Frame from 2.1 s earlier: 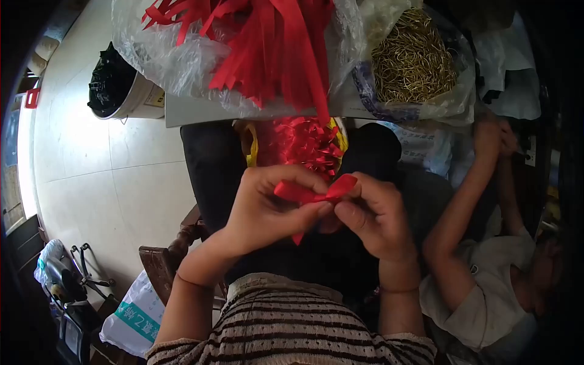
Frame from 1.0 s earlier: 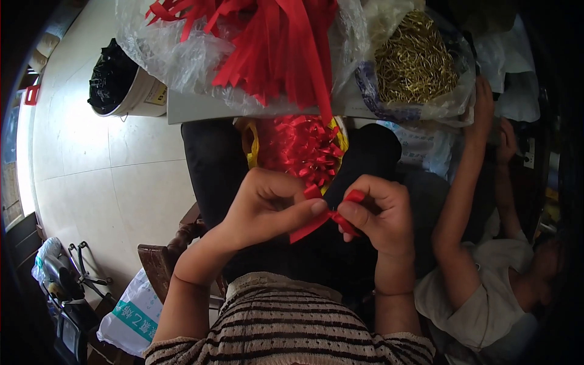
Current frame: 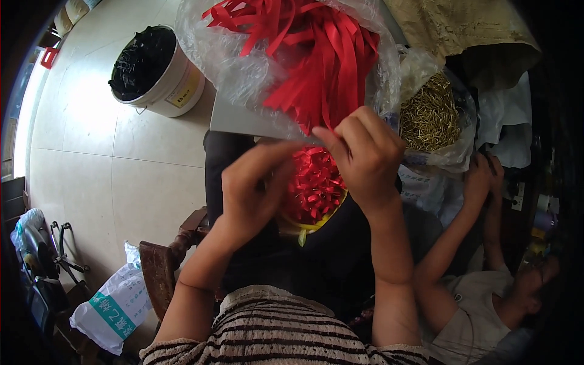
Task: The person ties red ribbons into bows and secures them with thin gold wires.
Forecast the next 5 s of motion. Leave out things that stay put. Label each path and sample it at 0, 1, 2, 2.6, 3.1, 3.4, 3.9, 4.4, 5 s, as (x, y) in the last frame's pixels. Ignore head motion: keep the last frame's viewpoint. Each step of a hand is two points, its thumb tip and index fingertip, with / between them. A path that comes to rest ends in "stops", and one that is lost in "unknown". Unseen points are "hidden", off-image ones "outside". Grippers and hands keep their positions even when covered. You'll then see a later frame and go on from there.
red ribbon: (328, 114) (341, 209) (344, 193) (329, 230) (331, 228) (334, 240) (328, 229) (328, 224) (355, 216)
left hand: (291, 168)/(301, 152) (322, 199)/(335, 192) (323, 219)/(335, 186) (325, 235)/(328, 227) (332, 243)/(337, 237) (325, 238)/(336, 233) (325, 226)/(329, 218) (324, 225)/(325, 218) (345, 218)/(352, 210)
right hand: (325, 133)/(349, 144) (337, 214)/(346, 212) (329, 217)/(335, 204) (336, 232)/(338, 222) (342, 243)/(347, 230) (351, 226)/(353, 221) (351, 234)/(354, 227) (430, 116)/(432, 118) (453, 138)/(455, 144)

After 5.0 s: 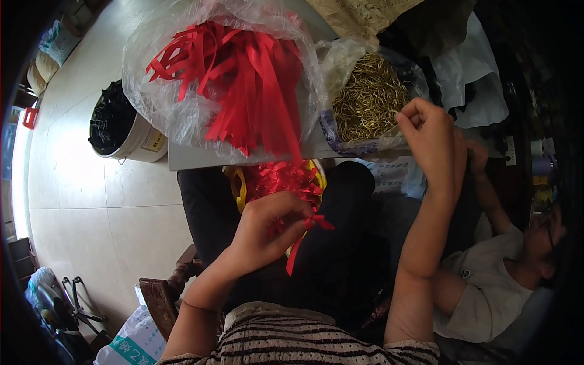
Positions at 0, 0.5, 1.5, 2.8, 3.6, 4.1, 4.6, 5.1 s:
red ribbon: (310, 222) (314, 214) (313, 240) (304, 226) (317, 218) (314, 235) (316, 226) (314, 247)
thin gold wire: (394, 113) (331, 192) (319, 222) (320, 211) (310, 208) (315, 223) (315, 216) hidden
left hand: (302, 225)/(305, 217) (321, 220)/(323, 211) (314, 242)/(315, 232) (307, 234)/(304, 227) (306, 229)/(309, 217) (303, 234)/(302, 233) (305, 232)/(305, 222) (300, 244)/(286, 255)
right hand: (402, 117)/(407, 122) (344, 201)/(342, 194) (317, 211)/(316, 206) (320, 230)/(331, 229) (349, 226)/(323, 210) (323, 226)/(327, 224) (320, 223)/(326, 227) (328, 240)/(336, 237)

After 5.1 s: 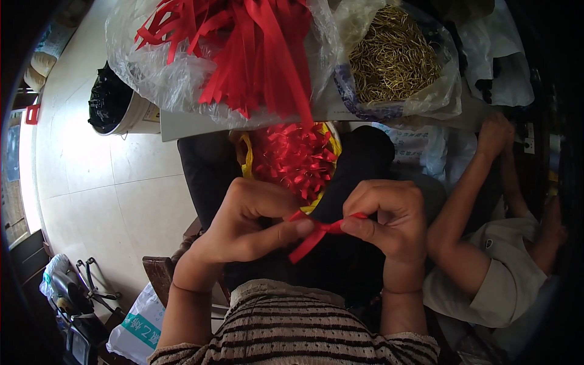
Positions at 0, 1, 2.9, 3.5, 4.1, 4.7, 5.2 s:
red ribbon: (325, 227) (323, 212) hidden hidden hidden hidden hidden
red ribbon: hidden hidden (256, 217) (294, 197) (294, 176) (295, 225) (298, 238)
left hand: (309, 224)/(292, 236) (327, 215)/(322, 210) (157, 162)/(168, 135) (288, 201)/(309, 197) (282, 208)/(288, 168) (294, 225)/(296, 205) (297, 241)/(300, 233)
right hand: (343, 220)/(352, 216) (336, 212)/(347, 209) (364, 242)/(368, 221) (299, 184)/(314, 181) (293, 201)/(298, 178) (309, 217)/(304, 207) (300, 232)/(297, 218)

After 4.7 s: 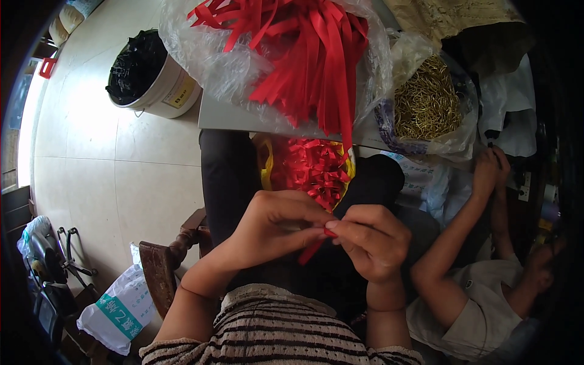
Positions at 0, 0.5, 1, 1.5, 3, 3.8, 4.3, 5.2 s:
red ribbon: (325, 235) (331, 247) (334, 236) (324, 220) (324, 195) (338, 221) (336, 211) (337, 231)
thin gold wire: hidden hidden hidden hidden hidden (360, 211) (341, 203) (346, 223)
left hand: (323, 234)/(329, 216) (326, 249)/(329, 242) (321, 234)/(334, 225) (322, 221)/(326, 212) (337, 220)/(337, 209) (340, 224)/(343, 212) (335, 210)/(333, 197) (338, 241)/(344, 224)
right hand: (337, 229)/(338, 219) (338, 240)/(339, 228) (344, 213)/(347, 202) (397, 155)/(399, 154) (396, 224)/(396, 202) (367, 202)/(364, 198) (357, 219)/(357, 208) (342, 232)/(351, 228)

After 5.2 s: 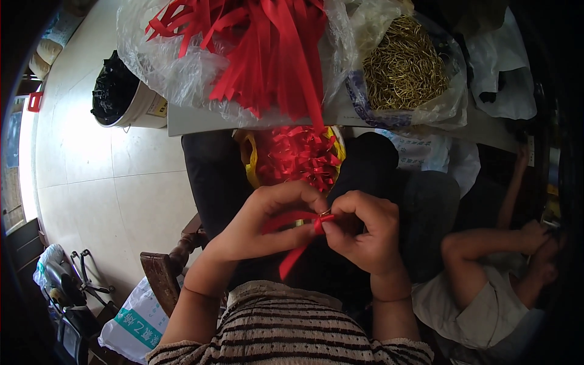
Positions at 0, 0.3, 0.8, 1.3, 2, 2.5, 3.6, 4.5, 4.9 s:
red ribbon: (317, 222) (324, 219) (342, 216) (337, 206) (330, 211) (332, 214) (334, 229) (321, 222) hidden
thin gold wire: (326, 213) (338, 201) (341, 201) (331, 197) (332, 201) (329, 197) hidden hidden hidden
left hand: (319, 233)/(323, 214) (319, 221)/(316, 208) (322, 221)/(330, 206) (325, 216)/(323, 203) (319, 218)/(316, 213) (320, 214)/(318, 206) (315, 238)/(307, 238) (317, 217)/(299, 231) (320, 204)/(307, 198)
right hand: (323, 223)/(332, 217) (326, 221)/(339, 215) (355, 217)/(343, 192) (333, 211)/(347, 201) (343, 204)/(346, 205) (340, 208)/(338, 215) (340, 226)/(349, 226) (325, 221)/(339, 218) (325, 172)/(334, 168)

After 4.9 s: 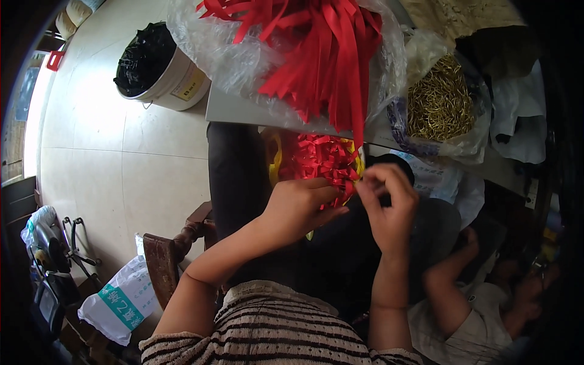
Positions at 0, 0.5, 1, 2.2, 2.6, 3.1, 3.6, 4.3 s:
red ribbon: hidden (310, 91) (313, 124) (360, 196) (340, 178) (335, 222) (333, 245) (321, 236)
left hand: (342, 214)/(331, 206) (323, 201)/(320, 191) (305, 159)/(296, 190) (326, 210)/(344, 204) (319, 204)/(336, 175) (329, 231)/(336, 206) (331, 246)/(332, 241) (329, 238)/(334, 228)
right hand: (355, 184)/(364, 182) (320, 104)/(329, 105) (326, 151)/(342, 156) (391, 171)/(401, 170) (331, 208)/(342, 189) (347, 222)/(350, 214) (344, 235)/(345, 226) (342, 228)/(345, 217)

